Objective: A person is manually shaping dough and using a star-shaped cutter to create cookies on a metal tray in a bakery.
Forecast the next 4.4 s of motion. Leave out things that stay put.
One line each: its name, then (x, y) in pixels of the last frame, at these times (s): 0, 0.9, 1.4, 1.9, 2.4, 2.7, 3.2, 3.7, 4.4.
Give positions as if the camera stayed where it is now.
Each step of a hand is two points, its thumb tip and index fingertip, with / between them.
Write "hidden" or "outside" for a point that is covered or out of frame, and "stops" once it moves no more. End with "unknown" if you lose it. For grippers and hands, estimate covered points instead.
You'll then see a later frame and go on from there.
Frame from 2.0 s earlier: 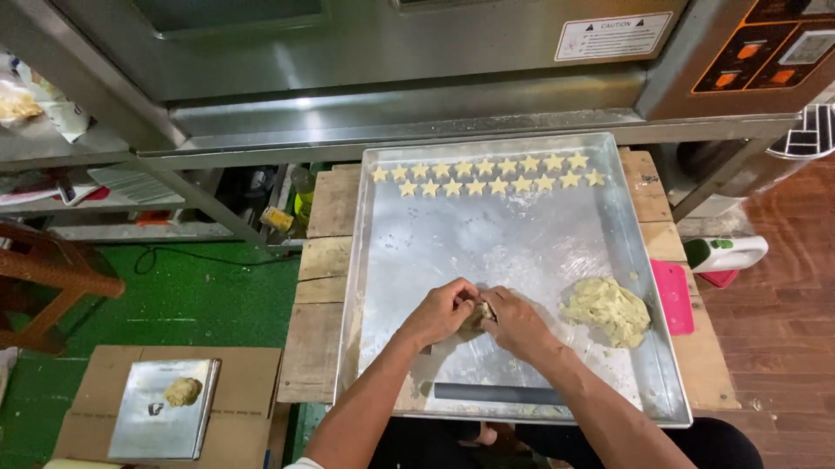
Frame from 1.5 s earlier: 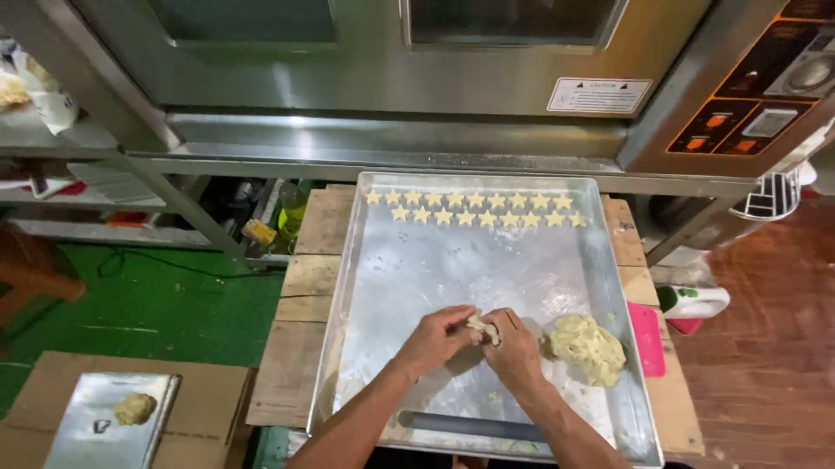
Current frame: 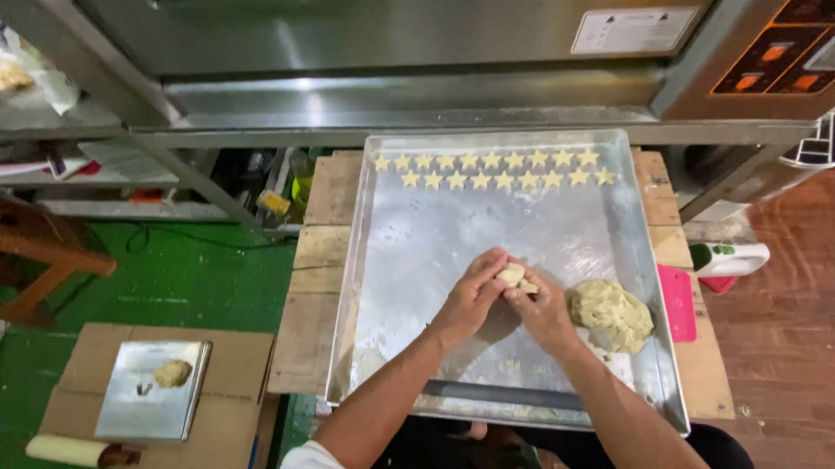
small ball of dough: (514, 276) (505, 281) (511, 281) (513, 280) (505, 277) (506, 279) (500, 276) (496, 279) (503, 284)
left hand: (503, 281)/(508, 256) (505, 282)/(507, 271) (499, 282)/(505, 258) (502, 278)/(510, 280) (512, 300)/(500, 261) (502, 283)/(501, 267) (496, 282)/(496, 259) (495, 272)/(492, 257) (496, 275)/(496, 267)
right hand: (497, 289)/(507, 258) (507, 292)/(510, 271) (513, 286)/(512, 269) (514, 280)/(517, 283) (509, 287)/(512, 263) (512, 282)/(507, 273) (505, 289)/(510, 270) (508, 279)/(506, 268) (509, 284)/(509, 262)

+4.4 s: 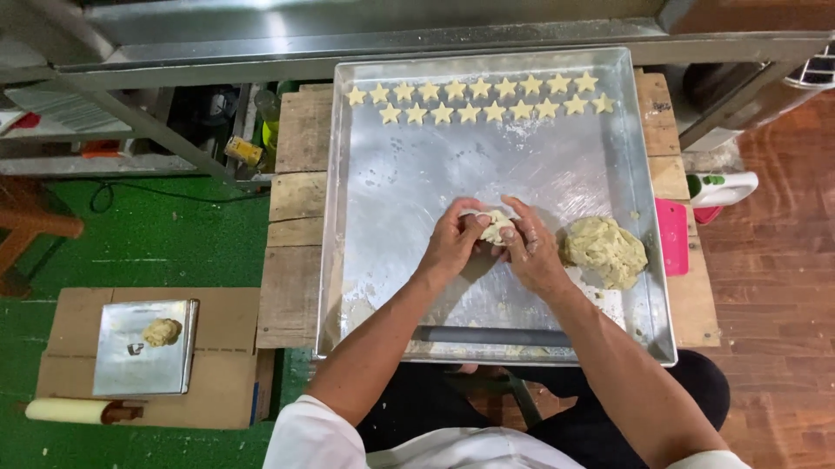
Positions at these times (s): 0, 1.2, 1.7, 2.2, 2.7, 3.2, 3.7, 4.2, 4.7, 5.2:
left hand: (487, 218)/(486, 210) (487, 218)/(497, 223) (477, 216)/(485, 247) (494, 227)/(493, 215) (497, 230)/(492, 196) (497, 226)/(494, 218) (480, 214)/(488, 228) (488, 219)/(491, 229) (481, 217)/(495, 237) (484, 222)/(493, 239)
right hand: (501, 226)/(500, 203) (499, 230)/(500, 208) (495, 244)/(498, 226) (506, 227)/(516, 194) (515, 215)/(509, 212) (502, 228)/(500, 234) (488, 230)/(497, 213) (495, 232)/(502, 238) (478, 257)/(497, 216) (496, 242)/(508, 248)

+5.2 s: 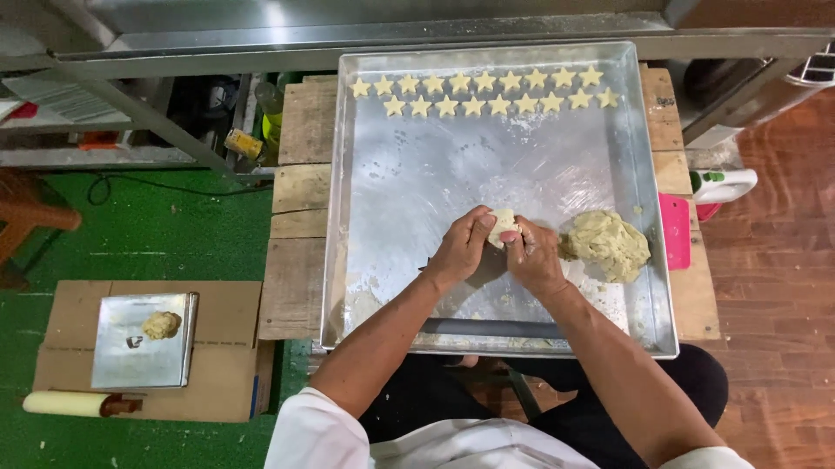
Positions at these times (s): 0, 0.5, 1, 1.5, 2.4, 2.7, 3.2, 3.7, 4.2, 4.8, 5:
small ball of dough: (502, 227) (524, 219) (509, 223) (503, 217) (507, 224) (498, 216) (504, 216) (499, 230) (500, 213) stops
left hand: (489, 215)/(497, 232) (517, 237)/(517, 207) (502, 223)/(504, 218) (492, 207)/(494, 193) (497, 218)/(500, 234) (488, 206)/(493, 210) (500, 227)/(496, 197) (485, 210)/(498, 222) (493, 212)/(496, 201) (492, 214)/(490, 198) (502, 221)/(503, 197)
right hand: (501, 235)/(512, 241) (526, 235)/(536, 207) (507, 237)/(513, 214) (508, 216)/(506, 211) (515, 221)/(509, 212) (508, 221)/(506, 202) (504, 230)/(513, 198) (502, 228)/(501, 227) (497, 224)/(506, 198) (512, 213)/(507, 198) (489, 238)/(509, 195)

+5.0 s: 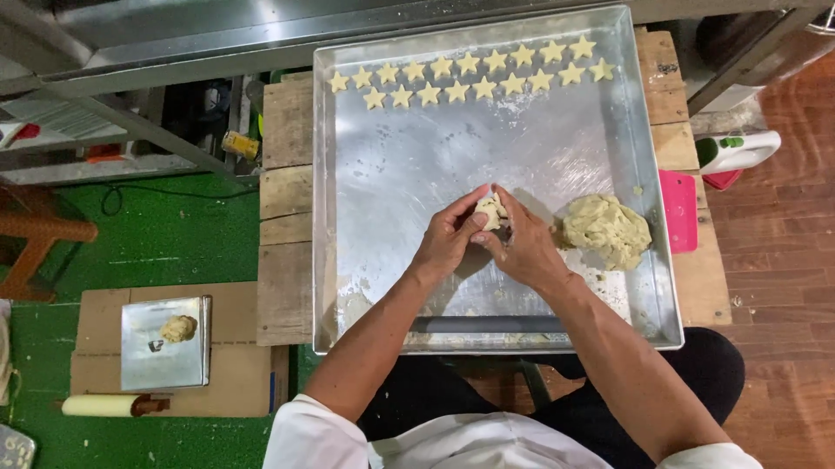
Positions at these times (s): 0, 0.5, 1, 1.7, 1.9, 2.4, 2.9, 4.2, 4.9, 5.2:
left hand: (488, 214)/(489, 188) (478, 207)/(485, 205) (488, 212)/(488, 192) (477, 206)/(484, 216) (479, 214)/(491, 188) (473, 199)/(483, 217) (474, 212)/(486, 211) (485, 211)/(491, 204) (489, 215)/(493, 197) (487, 209)/(496, 205)
right hand: (476, 233)/(495, 186) (493, 208)/(492, 227) (482, 225)/(507, 181) (488, 216)/(498, 229) (492, 208)/(494, 236) (468, 237)/(501, 205) (482, 223)/(491, 195) (487, 221)/(498, 203) (491, 219)/(502, 196) (498, 207)/(509, 199)

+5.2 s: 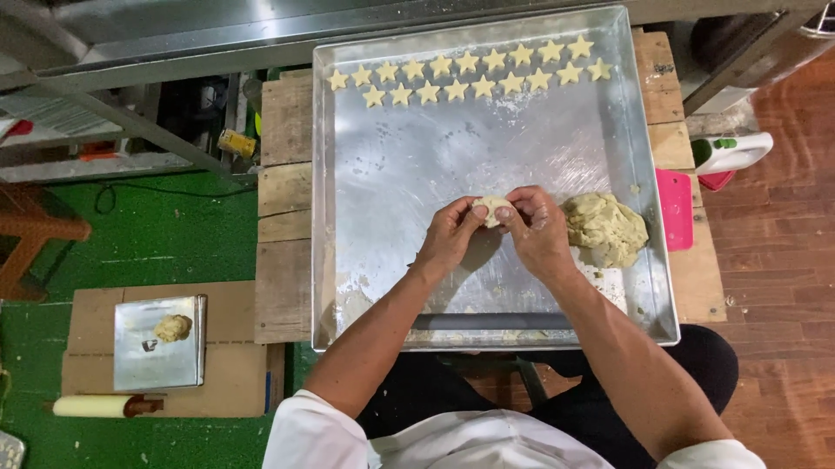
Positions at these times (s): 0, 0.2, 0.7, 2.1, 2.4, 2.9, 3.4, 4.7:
small ball of dough: (492, 210) (480, 210) (468, 208) (488, 210) (481, 214) (488, 205) (493, 219) (489, 196)
left hand: (485, 207)/(494, 203) (501, 224)/(480, 179) (486, 217)/(475, 193) (476, 208)/(487, 183) (492, 234)/(477, 182) (491, 229)/(477, 186) (492, 223)/(492, 211) (491, 217)/(480, 178)
right hand: (497, 206)/(508, 198) (498, 200)/(496, 195) (622, 260)/(626, 244) (534, 252)/(533, 226) (494, 220)/(500, 193) (492, 214)/(489, 180) (491, 215)/(494, 209) (508, 208)/(502, 179)

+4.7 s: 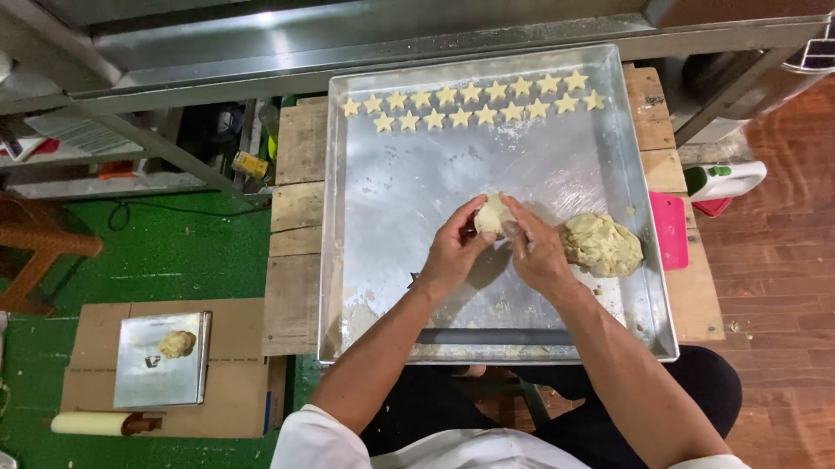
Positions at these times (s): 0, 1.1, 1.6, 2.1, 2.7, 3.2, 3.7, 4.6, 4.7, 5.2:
small ball of dough: (492, 215) (489, 226) (497, 232) (497, 229) (497, 220) (496, 219) (488, 230) (481, 224) (483, 226) (475, 239)
left hand: (493, 234)/(483, 197) (479, 221)/(487, 219) (485, 222)/(496, 229) (489, 234)/(491, 221) (488, 232)/(483, 207) (485, 226)/(485, 207) (478, 223)/(491, 210) (470, 220)/(467, 206) (474, 218)/(472, 207) (467, 207)/(484, 226)
right hand: (509, 226)/(504, 199) (496, 231)/(509, 217) (491, 256)/(497, 212) (493, 237)/(502, 223) (497, 230)/(509, 206) (504, 223)/(514, 208) (492, 242)/(497, 227) (479, 241)/(493, 210) (477, 244)/(497, 210) (462, 265)/(488, 259)

